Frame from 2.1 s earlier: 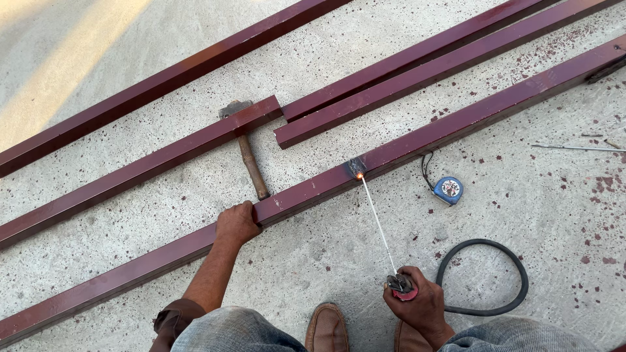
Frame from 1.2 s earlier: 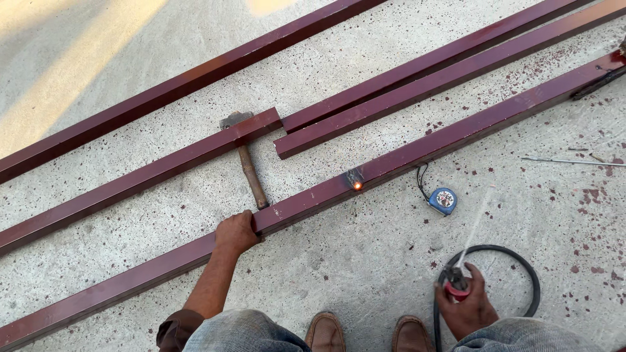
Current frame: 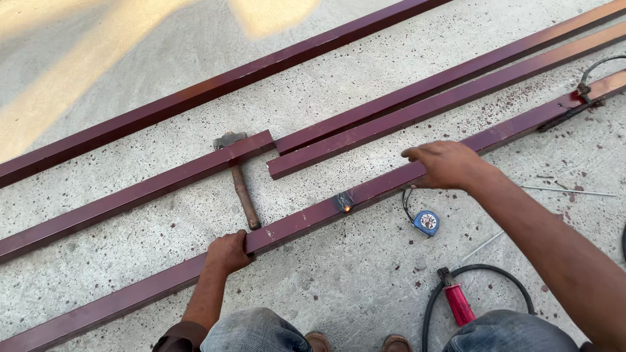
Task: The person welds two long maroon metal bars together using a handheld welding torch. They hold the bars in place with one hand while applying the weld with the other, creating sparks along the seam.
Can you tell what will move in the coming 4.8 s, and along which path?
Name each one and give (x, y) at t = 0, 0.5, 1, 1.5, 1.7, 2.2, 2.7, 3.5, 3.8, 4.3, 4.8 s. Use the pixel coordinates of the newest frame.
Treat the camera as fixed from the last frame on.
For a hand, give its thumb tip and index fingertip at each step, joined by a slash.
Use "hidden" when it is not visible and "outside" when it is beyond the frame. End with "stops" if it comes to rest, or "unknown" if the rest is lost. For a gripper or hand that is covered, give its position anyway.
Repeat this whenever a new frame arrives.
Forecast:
left hand: (253, 257)/(243, 247) (252, 259)/(243, 246) (255, 267)/(244, 242) (261, 270)/(247, 230) (259, 266)/(247, 230) (250, 269)/(237, 242) (250, 276)/(232, 253) (244, 270)/(230, 255) stops
right hand: (415, 188)/(406, 152) (404, 186)/(392, 175) (398, 186)/(390, 178) (400, 194)/(391, 171) (401, 195)/(390, 166) (391, 183)/(385, 170) (395, 186)/(388, 177) (393, 192)/(388, 179) stops

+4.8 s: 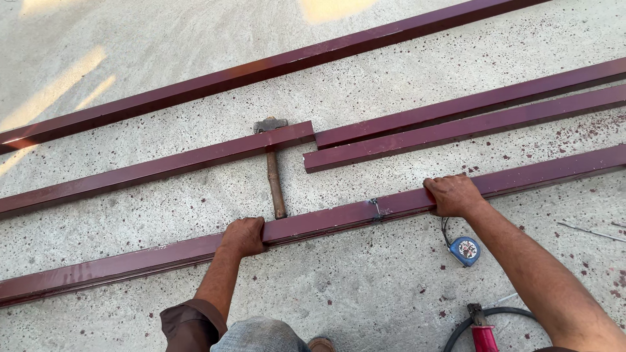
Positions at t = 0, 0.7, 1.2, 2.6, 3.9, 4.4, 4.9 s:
long maroon metal bar with weld seam: (375, 209) (379, 205) (376, 208) (428, 221) stops
left hand: (266, 249)/(258, 234) (274, 248)/(262, 229) (270, 262)/(267, 208) outside (379, 351)/(382, 349) outside unknown
right hand: (435, 208)/(434, 191) (439, 203)/(437, 189) (438, 230)/(424, 172) (605, 198)/(608, 188) (453, 250)/(467, 231) (441, 245)/(451, 227) (486, 231)/(493, 210)

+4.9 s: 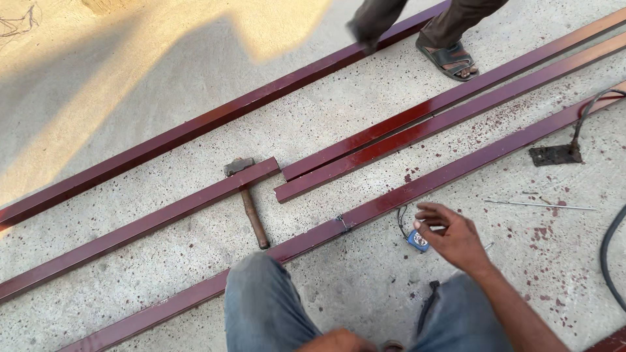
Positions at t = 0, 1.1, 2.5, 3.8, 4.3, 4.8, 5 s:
long maroon metal bar with weld seam: (342, 224) (342, 224) (342, 224) (342, 224) (368, 224) (338, 223) (338, 223)
red-handled welding torch: hidden (475, 308) (475, 293) (480, 228) (445, 242) (415, 232) (413, 231)
right hand: (414, 226)/(417, 207) (471, 301)/(482, 290) (474, 308)/(487, 291) (446, 238)/(470, 196) (428, 253)/(437, 211) (412, 250)/(421, 211) (408, 246)/(417, 208)

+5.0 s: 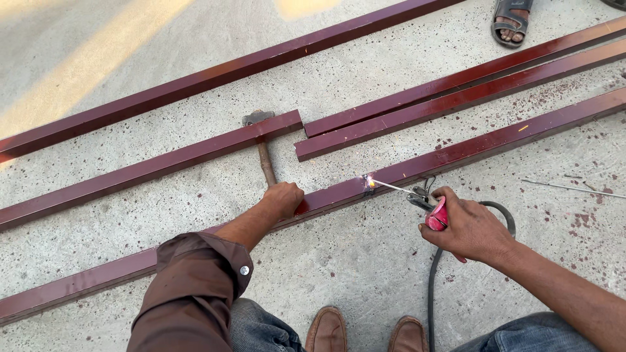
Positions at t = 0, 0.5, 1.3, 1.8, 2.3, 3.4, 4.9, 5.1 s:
red-handled welding torch: (434, 212) (420, 216) (421, 220) (423, 221) stops
right hand: (424, 229)/(438, 194) (416, 231)/(422, 198) (418, 235)/(423, 202) stops

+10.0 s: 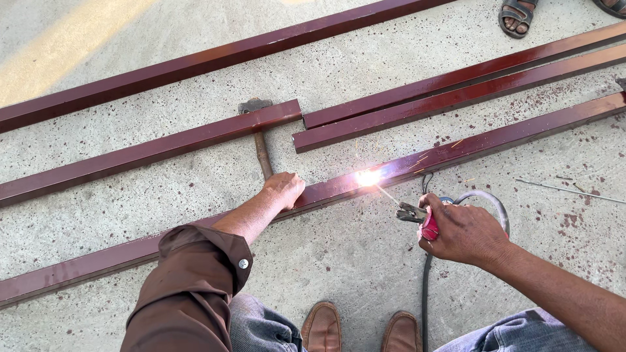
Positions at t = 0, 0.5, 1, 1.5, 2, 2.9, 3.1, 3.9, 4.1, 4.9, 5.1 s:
red-handled welding torch: (425, 221) (427, 220) (426, 221) (426, 221) (425, 219) (425, 222) (424, 222) (425, 223) (425, 223) (430, 206) (485, 186)
right hand: (424, 237)/(426, 199) (425, 232)/(429, 200) (426, 236)/(428, 203) (425, 237)/(428, 202) (425, 233)/(428, 200) (425, 238)/(428, 202) (424, 239)/(428, 203) (424, 240)/(428, 202) (425, 239)/(429, 205) (424, 221)/(437, 187) (465, 206)/(493, 163)

